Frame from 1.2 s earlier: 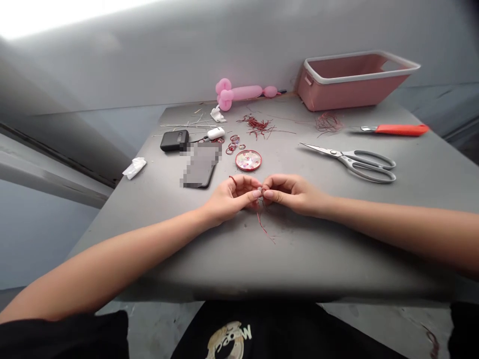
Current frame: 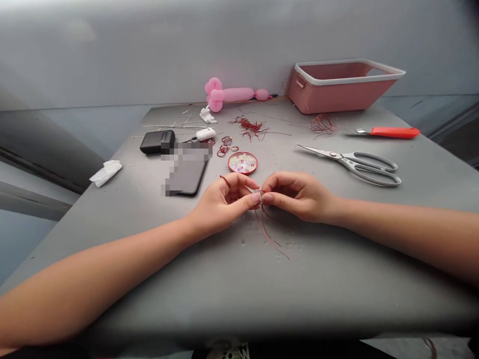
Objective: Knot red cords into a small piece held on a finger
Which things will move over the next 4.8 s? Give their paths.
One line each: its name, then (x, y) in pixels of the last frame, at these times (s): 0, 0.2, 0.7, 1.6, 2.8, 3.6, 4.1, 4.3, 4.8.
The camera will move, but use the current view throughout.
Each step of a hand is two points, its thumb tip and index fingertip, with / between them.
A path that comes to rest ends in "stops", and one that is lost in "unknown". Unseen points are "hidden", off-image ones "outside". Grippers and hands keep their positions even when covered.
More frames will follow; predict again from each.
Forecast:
right hand: (261, 199)/(266, 202) (264, 200)/(269, 203) (266, 197)/(262, 200) (265, 204)/(268, 206) (262, 204)/(260, 207) (275, 169)/(276, 179) (273, 164)/(282, 180) (271, 166)/(289, 180) (279, 152)/(304, 175)

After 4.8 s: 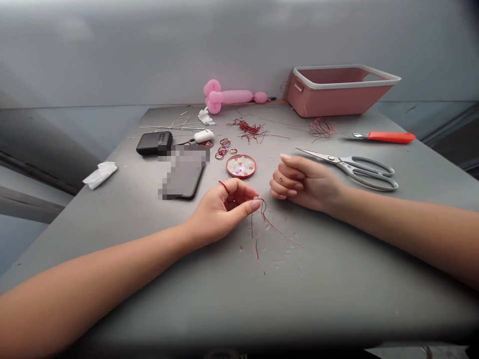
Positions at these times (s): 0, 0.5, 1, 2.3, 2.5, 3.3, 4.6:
right hand: (279, 156)/(304, 179) (285, 161)/(296, 187) (284, 156)/(309, 177) (264, 203)/(262, 208) (268, 204)/(267, 210) (264, 206)/(261, 209) (272, 191)/(269, 195)

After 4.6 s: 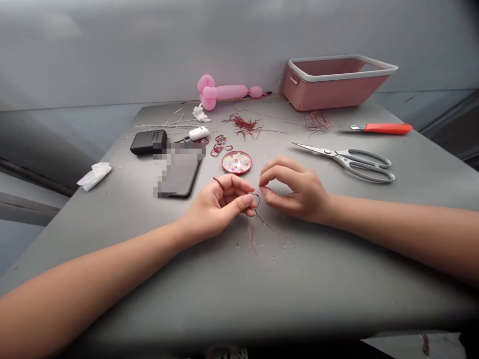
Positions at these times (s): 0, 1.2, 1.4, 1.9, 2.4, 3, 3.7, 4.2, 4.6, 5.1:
red knotted cord piece with bead: (254, 202) (254, 204) (253, 204) (251, 197) (252, 205) (256, 217) (265, 246) (263, 251) (263, 240) (264, 243)
left hand: (255, 198)/(252, 192) (256, 204)/(254, 202) (256, 203)/(252, 201) (255, 196)/(251, 198) (247, 212)/(249, 221) (253, 222)/(252, 223) (252, 241)/(264, 245) (255, 244)/(260, 246) (258, 240)/(257, 237) (261, 245)/(260, 244)
right hand: (266, 187)/(263, 191) (272, 191)/(266, 204) (270, 190)/(265, 203) (270, 179)/(265, 190) (270, 191)/(267, 209) (272, 223)/(270, 233) (270, 247)/(265, 244) (259, 257)/(265, 257) (262, 251)/(266, 246) (265, 245)/(277, 249)

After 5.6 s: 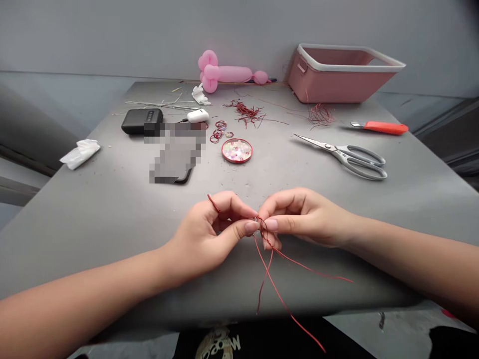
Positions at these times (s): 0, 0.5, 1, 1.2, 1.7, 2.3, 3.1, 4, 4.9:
red knotted cord piece with bead: (260, 226) (259, 224) (261, 228) (260, 228) (260, 227) (258, 227) (260, 222) (251, 214) (256, 222)
left hand: (260, 225)/(255, 222) (262, 224)/(254, 221) (263, 224)/(254, 227) (262, 221)/(253, 226) (261, 225)/(254, 240) (253, 222)/(252, 233) (256, 222)/(256, 231) (253, 210)/(254, 217) (261, 226)/(252, 212)
right hand: (263, 225)/(261, 230) (260, 238)/(260, 228) (264, 226)/(264, 229) (265, 225)/(262, 232) (265, 222)/(257, 228) (263, 199)/(256, 187) (269, 217)/(274, 225) (264, 236)/(258, 234) (261, 220)/(266, 225)

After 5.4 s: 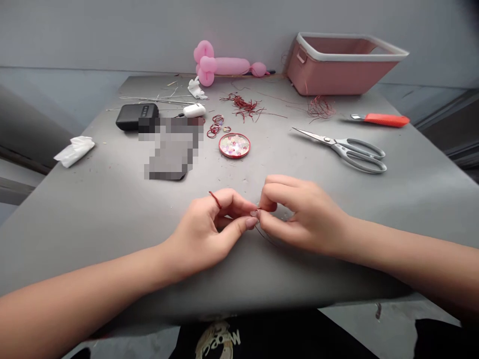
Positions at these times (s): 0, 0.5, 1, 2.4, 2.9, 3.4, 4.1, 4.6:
red knotted cord piece with bead: (257, 216) (254, 207) (256, 212) (255, 221) (254, 214) (259, 222) (260, 226) (257, 216)
left hand: (259, 221)/(254, 217) (254, 207)/(247, 200) (255, 209)/(248, 206) (246, 218)/(251, 220) (249, 215)/(255, 214) (250, 221)/(254, 226) (262, 229)/(255, 225) (256, 217)/(250, 214)
right hand: (262, 210)/(271, 220) (262, 208)/(269, 217) (261, 215)/(258, 216) (268, 222)/(269, 234) (260, 216)/(260, 221) (266, 221)/(262, 225) (265, 228)/(272, 230) (263, 209)/(257, 220)

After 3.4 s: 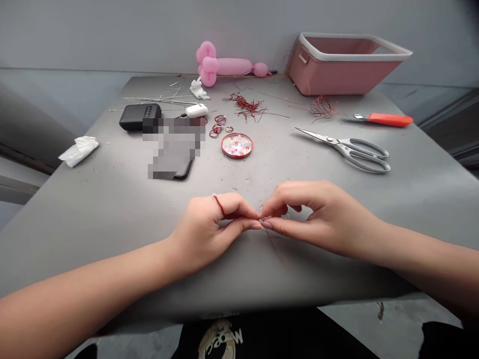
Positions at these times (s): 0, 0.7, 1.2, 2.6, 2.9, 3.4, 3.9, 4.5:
left hand: (253, 220)/(257, 226) (266, 229)/(258, 224) (259, 216)/(253, 214) (259, 218)/(258, 226) (260, 218)/(259, 228) (249, 221)/(250, 228) (250, 216)/(251, 224) (251, 222)/(257, 225)
right hand: (269, 221)/(265, 224) (268, 228)/(275, 229) (266, 208)/(260, 220) (275, 208)/(269, 220) (266, 207)/(262, 213) (276, 224)/(277, 243) (268, 228)/(264, 238) (261, 229)/(264, 230)

